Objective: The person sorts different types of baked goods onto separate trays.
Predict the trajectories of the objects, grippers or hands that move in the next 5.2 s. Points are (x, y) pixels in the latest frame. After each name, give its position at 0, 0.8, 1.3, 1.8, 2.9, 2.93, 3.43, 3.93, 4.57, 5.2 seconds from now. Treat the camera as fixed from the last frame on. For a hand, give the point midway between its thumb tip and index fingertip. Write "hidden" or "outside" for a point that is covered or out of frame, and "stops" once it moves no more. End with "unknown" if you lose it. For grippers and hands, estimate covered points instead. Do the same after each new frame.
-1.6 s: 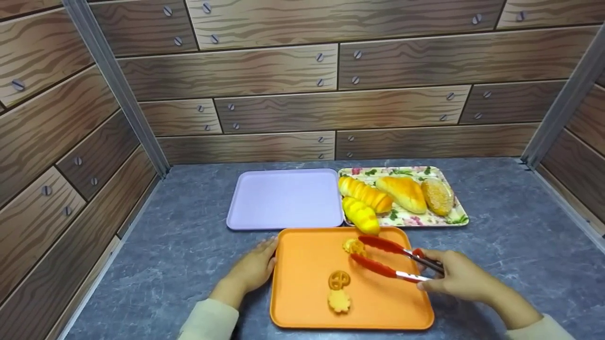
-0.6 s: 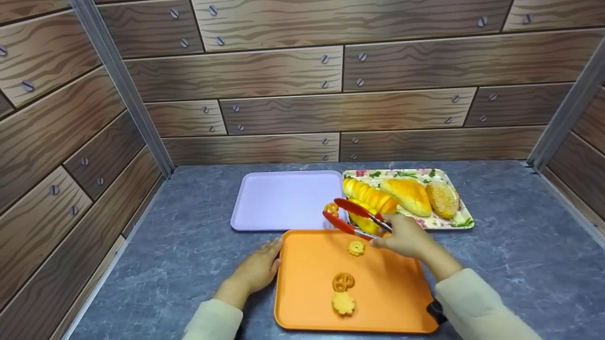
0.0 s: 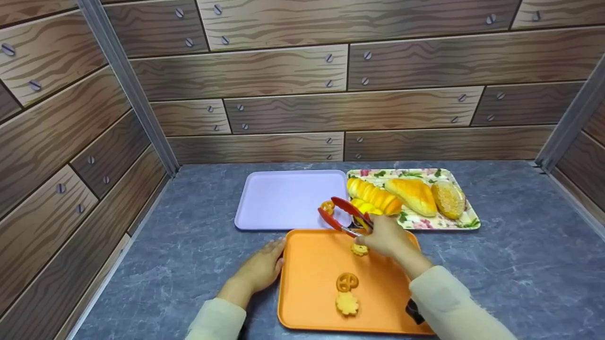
red-tipped metal tongs: (349, 221) (349, 224) (358, 229) (369, 248) (389, 266) (389, 266) (392, 266) (382, 261) (361, 231) (349, 214)
round yellow patterned cookie: (359, 249) (359, 249) (359, 249) (359, 249) (359, 249) (359, 249) (361, 247) (351, 242) (332, 213) (328, 197)
right hand: (367, 233) (365, 236) (377, 238) (388, 256) (406, 282) (406, 282) (410, 275) (401, 269) (377, 241) (363, 228)

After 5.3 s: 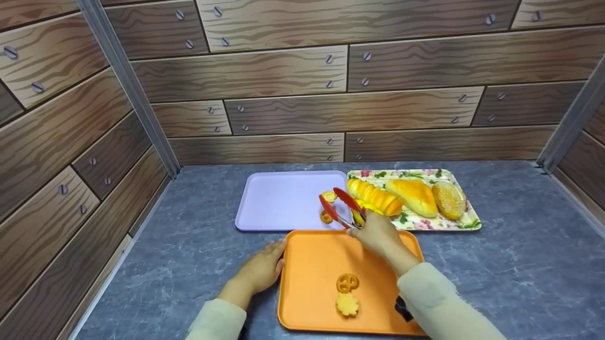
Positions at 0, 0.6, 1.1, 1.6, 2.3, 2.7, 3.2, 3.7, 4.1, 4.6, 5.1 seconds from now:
red-tipped metal tongs: (349, 214) (347, 213) (345, 213) (345, 215) (356, 225) (369, 259) (384, 294) (394, 306) (395, 309) (395, 311) (385, 290)
yellow flower-shaped cookie: (347, 304) (347, 304) (347, 304) (347, 304) (347, 304) (347, 304) (347, 304) (347, 304) (347, 304) (347, 306) (337, 282)
right hand: (361, 228) (359, 228) (356, 229) (359, 227) (375, 234) (387, 271) (405, 299) (415, 307) (415, 308) (416, 309) (407, 300)

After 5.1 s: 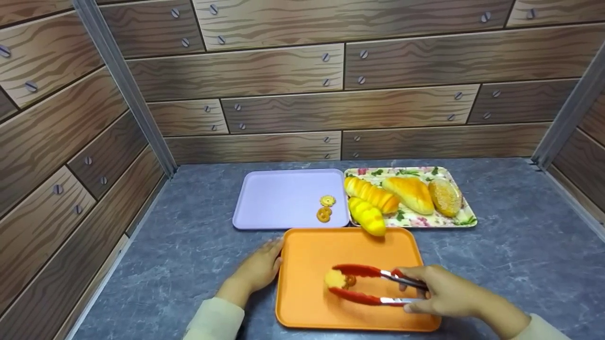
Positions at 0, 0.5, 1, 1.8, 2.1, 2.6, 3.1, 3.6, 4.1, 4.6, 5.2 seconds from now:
red-tipped metal tongs: (382, 287) (356, 254) (338, 230) (332, 224) (332, 224) (331, 223) (340, 227) (361, 249) (378, 281) (387, 286) (386, 285)
yellow flower-shaped cookie: (335, 280) (313, 241) (305, 214) stops
right hand: (404, 297) (374, 267) (354, 241) (347, 231) (347, 231) (348, 228) (361, 233) (379, 261) (400, 290) (407, 287) (406, 285)

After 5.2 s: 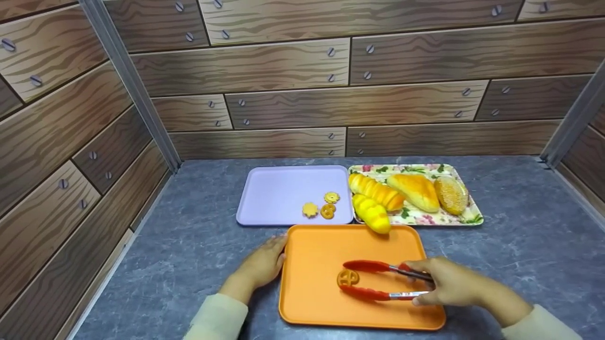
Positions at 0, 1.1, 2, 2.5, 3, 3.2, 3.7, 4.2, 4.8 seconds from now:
red-tipped metal tongs: (390, 282) (358, 225) (340, 205) (333, 206) (332, 205) (332, 205) (338, 199) (375, 197) (431, 218)
small brown pretzel cookie: (348, 279) (323, 213) (318, 191) (316, 192) stops
right hand: (411, 283) (376, 242) (352, 216) (348, 217) (345, 217) (346, 216) (353, 206) (393, 207) (444, 231)

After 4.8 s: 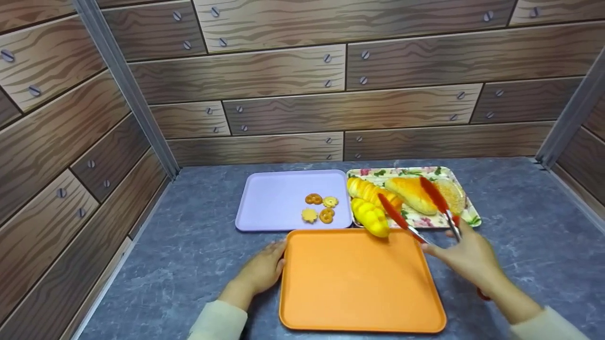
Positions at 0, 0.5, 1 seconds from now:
red-tipped metal tongs: (429, 221) (463, 257) (473, 269)
right hand: (443, 233) (473, 271) (485, 285)

